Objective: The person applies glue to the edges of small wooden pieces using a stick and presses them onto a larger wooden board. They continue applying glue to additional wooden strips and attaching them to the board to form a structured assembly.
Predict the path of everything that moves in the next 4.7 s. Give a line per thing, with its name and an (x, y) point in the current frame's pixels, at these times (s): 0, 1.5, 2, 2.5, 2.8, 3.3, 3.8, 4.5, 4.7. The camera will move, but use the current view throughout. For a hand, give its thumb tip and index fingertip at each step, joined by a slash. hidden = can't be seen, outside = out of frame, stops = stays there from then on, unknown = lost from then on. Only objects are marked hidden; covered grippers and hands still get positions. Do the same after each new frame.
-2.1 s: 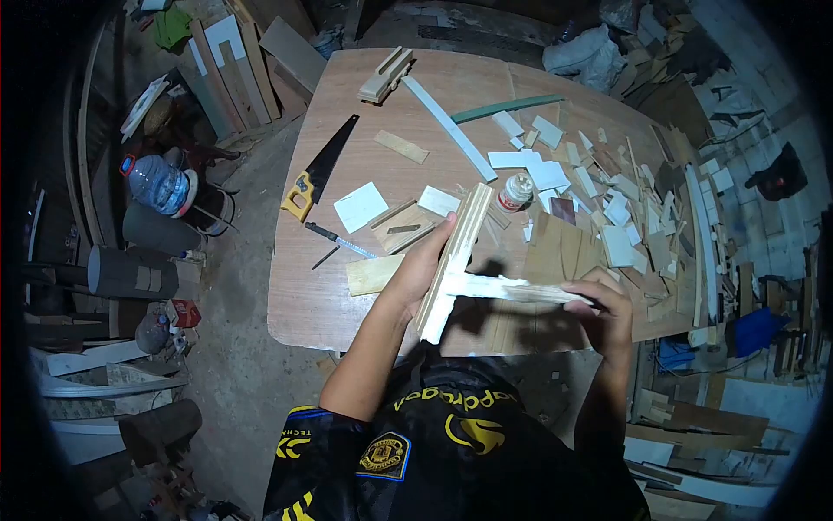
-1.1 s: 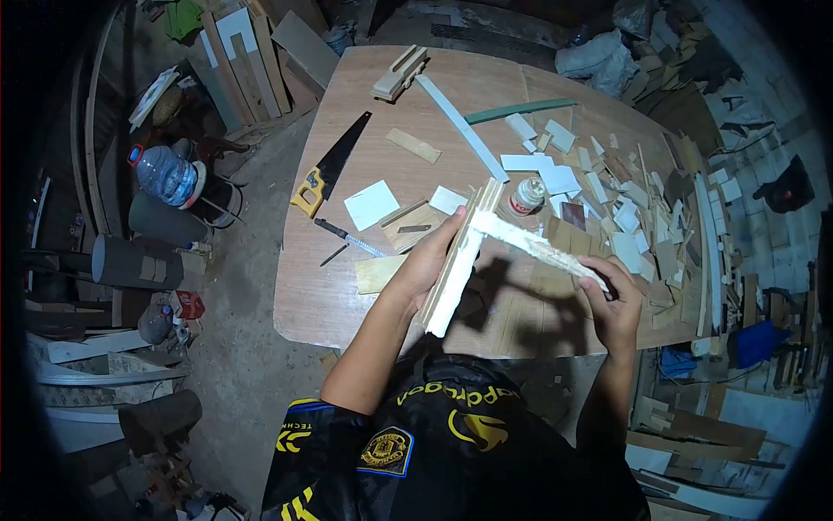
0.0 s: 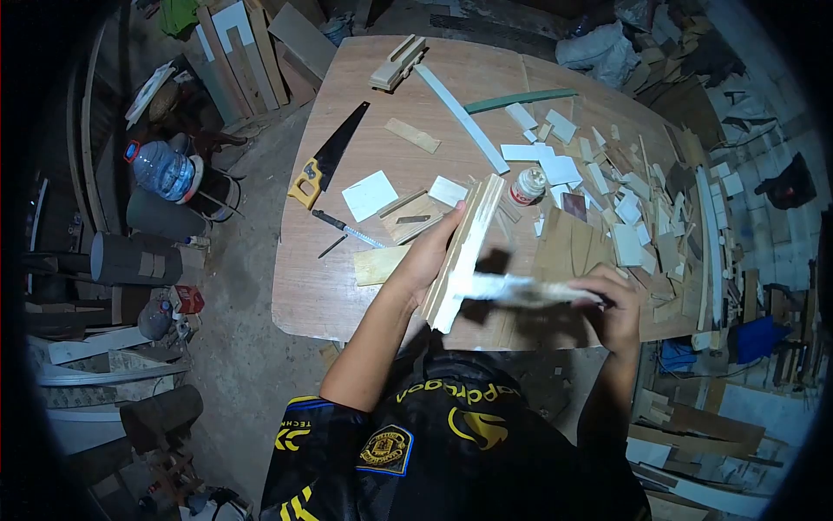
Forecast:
small rectangular plywood piece: (465, 253) (474, 273) (477, 273) (493, 273) (482, 265) (483, 264) (485, 268) (491, 280) (492, 285)
glue-coated wooden stick: (535, 290) (561, 251) (558, 242) (547, 246) (554, 240) (553, 252) (544, 247) (532, 244) (547, 231)
left hand: (460, 202)/(487, 227) (479, 214)/(495, 243) (482, 215)/(497, 244) (495, 224)/(513, 246) (491, 217)/(511, 242) (487, 208)/(507, 236) (487, 215)/(506, 242) (496, 230)/(510, 249) (496, 225)/(512, 247)
right hand: (576, 295)/(577, 275) (608, 263)/(593, 271) (610, 260)/(595, 268) (590, 279)/(588, 256) (602, 280)/(603, 256) (604, 281)/(604, 259) (598, 272)/(600, 249) (596, 263)/(580, 263) (601, 256)/(579, 266)

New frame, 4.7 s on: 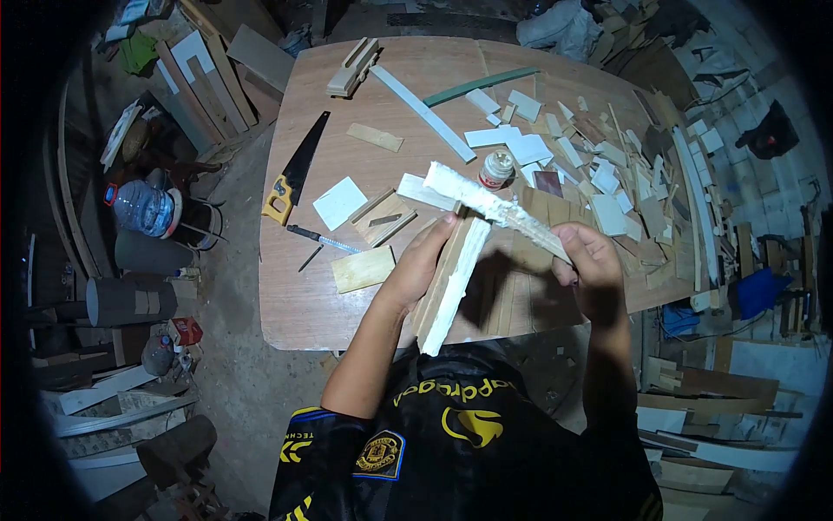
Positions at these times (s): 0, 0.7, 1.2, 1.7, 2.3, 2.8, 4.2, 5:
small rectangular plywood piece: (453, 275) (437, 268) (448, 275) (448, 270) (434, 266) (431, 267) (461, 280) (447, 270)
glue-coated wooden stick: (501, 211) (536, 217) (524, 225) (517, 203) (549, 197) (535, 210) (527, 203) (480, 236)
left hand: (448, 213)/(470, 233) (434, 211)/(460, 235) (444, 213)/(469, 233) (445, 211)/(470, 238) (432, 211)/(455, 237) (427, 209)/(454, 238) (461, 219)/(477, 247) (448, 215)/(462, 236)
right hand: (563, 229)/(542, 242) (594, 232)/(577, 239) (579, 238)/(563, 246) (574, 250)/(569, 223) (595, 248)/(594, 219) (589, 250)/(588, 222) (579, 249)/(576, 221) (543, 253)/(533, 231)

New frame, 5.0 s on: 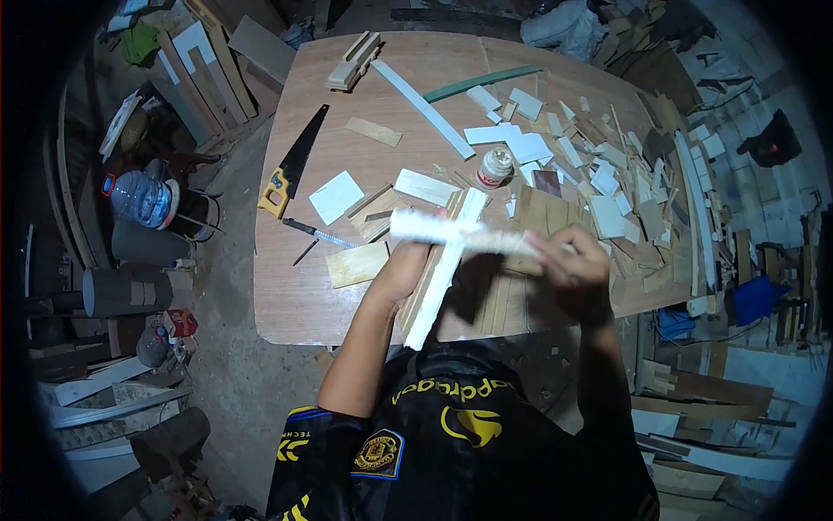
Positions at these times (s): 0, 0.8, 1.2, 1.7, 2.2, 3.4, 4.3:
small rectangular plywood piece: (441, 268) (430, 265) (416, 236) (457, 225) (460, 233) (585, 191) (586, 201)
glue-coated wooden stick: (475, 236) (521, 172) (537, 179) (533, 152) (504, 153) stops
left hand: (443, 212)/(457, 234) (427, 209)/(446, 235) (401, 206)/(427, 220) (448, 200)/(468, 213) (440, 208)/(460, 220) (582, 197)/(577, 176) (558, 198)/(563, 185)
right hand: (539, 255)/(529, 232) (558, 211)/(555, 188) (561, 203)/(562, 188) (555, 157)/(550, 148) (510, 140)/(508, 139) (622, 199)/(620, 188) (601, 218)/(604, 204)

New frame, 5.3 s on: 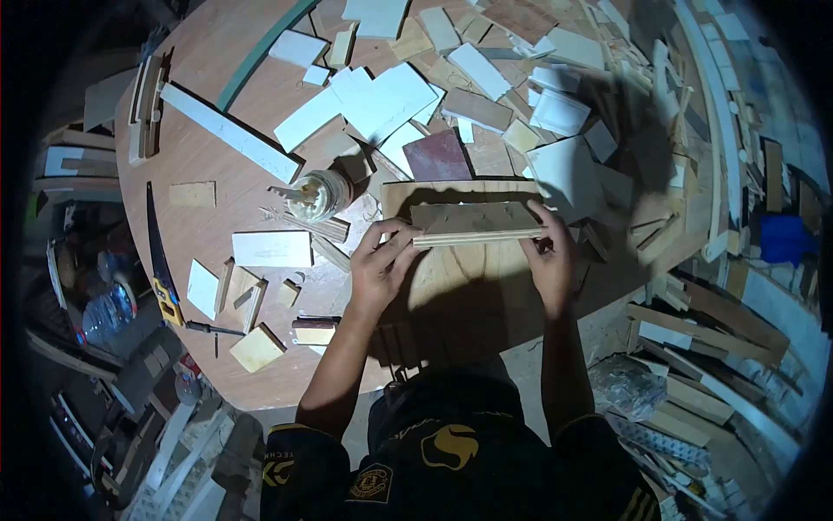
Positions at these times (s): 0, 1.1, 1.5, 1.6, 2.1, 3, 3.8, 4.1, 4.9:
small rectangular plywood piece: (476, 225) (466, 200) (467, 201) (467, 199) (465, 198) (470, 198) (472, 197) stops
left hand: (417, 246)/(415, 228) (427, 225)/(412, 194) (426, 229)/(409, 200) (427, 228)/(409, 198) (424, 228)/(407, 191) (431, 225)/(413, 190) (434, 216)/(416, 189) (431, 215)/(416, 190) (429, 205)/(418, 186)
right hand: (525, 238)/(540, 202) (506, 209)/(513, 193) (505, 207)/(512, 191) (504, 205)/(512, 189) (505, 206)/(512, 191) (508, 204)/(517, 192) (505, 205)/(517, 192) (512, 202)/(518, 190) (519, 197)/(519, 181)

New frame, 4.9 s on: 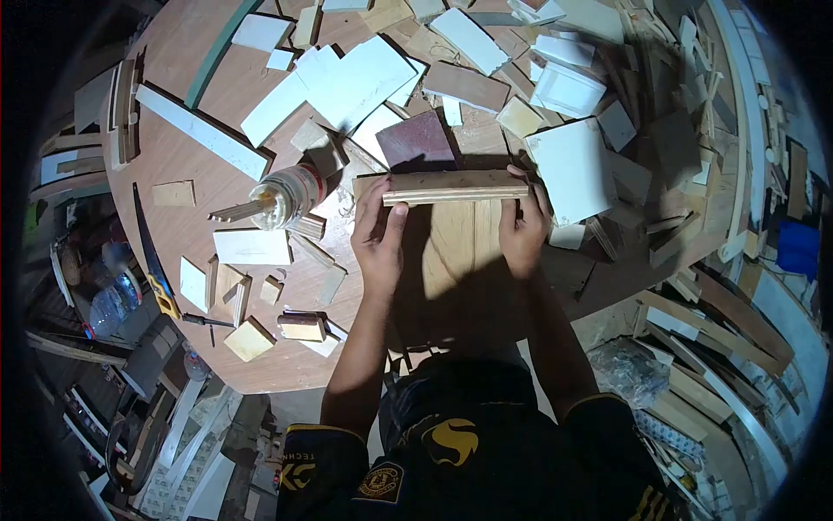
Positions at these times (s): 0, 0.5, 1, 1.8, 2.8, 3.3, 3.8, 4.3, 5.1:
left hand: (402, 206)/(390, 183) (399, 204)/(388, 179) (402, 203)/(390, 179) (402, 205)/(390, 178) (395, 205)/(384, 183) (395, 204)/(385, 185) (396, 204)/(385, 185) (390, 206)/(383, 181) (371, 240)/(358, 229)
right hand: (513, 193)/(513, 174) (510, 192)/(513, 169) (510, 191)/(514, 172) (511, 193)/(515, 171) (512, 191)/(521, 179) (509, 192)/(516, 176) (516, 190)/(516, 176) (518, 198)/(530, 170) (514, 258)/(534, 236)

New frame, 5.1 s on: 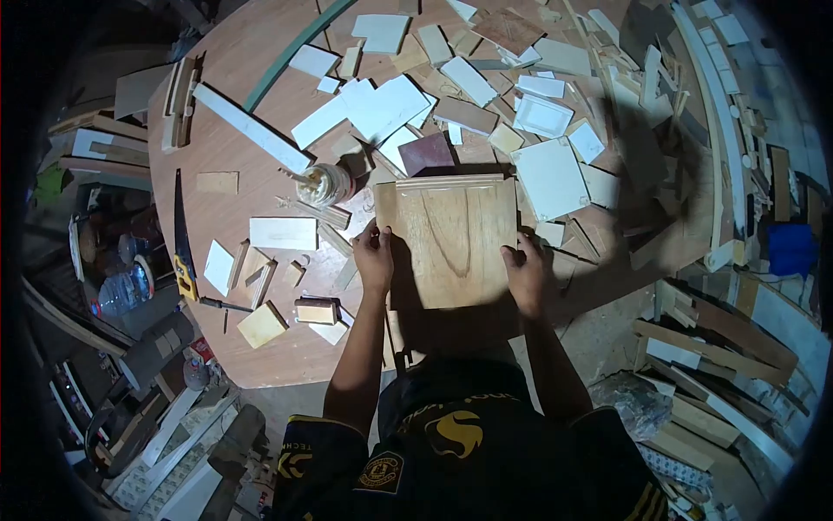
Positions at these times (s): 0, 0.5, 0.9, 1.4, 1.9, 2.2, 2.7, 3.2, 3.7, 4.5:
small rectangular plywood piece: (449, 184) (426, 215) (313, 304) (244, 376) (245, 369) (238, 356) (226, 353) (231, 349) stops
large square wooden board: (450, 242) (434, 284) (349, 350) (278, 390) (277, 382) (270, 369) (258, 368) stops
left hand: (387, 228)/(377, 221) (361, 279)/(353, 269) (298, 359)/(294, 351) (269, 409)/(268, 405) (270, 399)/(269, 396) (264, 390)/(263, 390) (243, 384)/(237, 384) (236, 372)/(233, 371) stops
right hand: (503, 249)/(519, 232) (498, 282)/(512, 259) (396, 339)/(396, 316) (281, 373)/(273, 358) (274, 366)/(263, 355) (270, 352)/(258, 339) (246, 344)/(234, 333) (235, 328)/(228, 324) stops

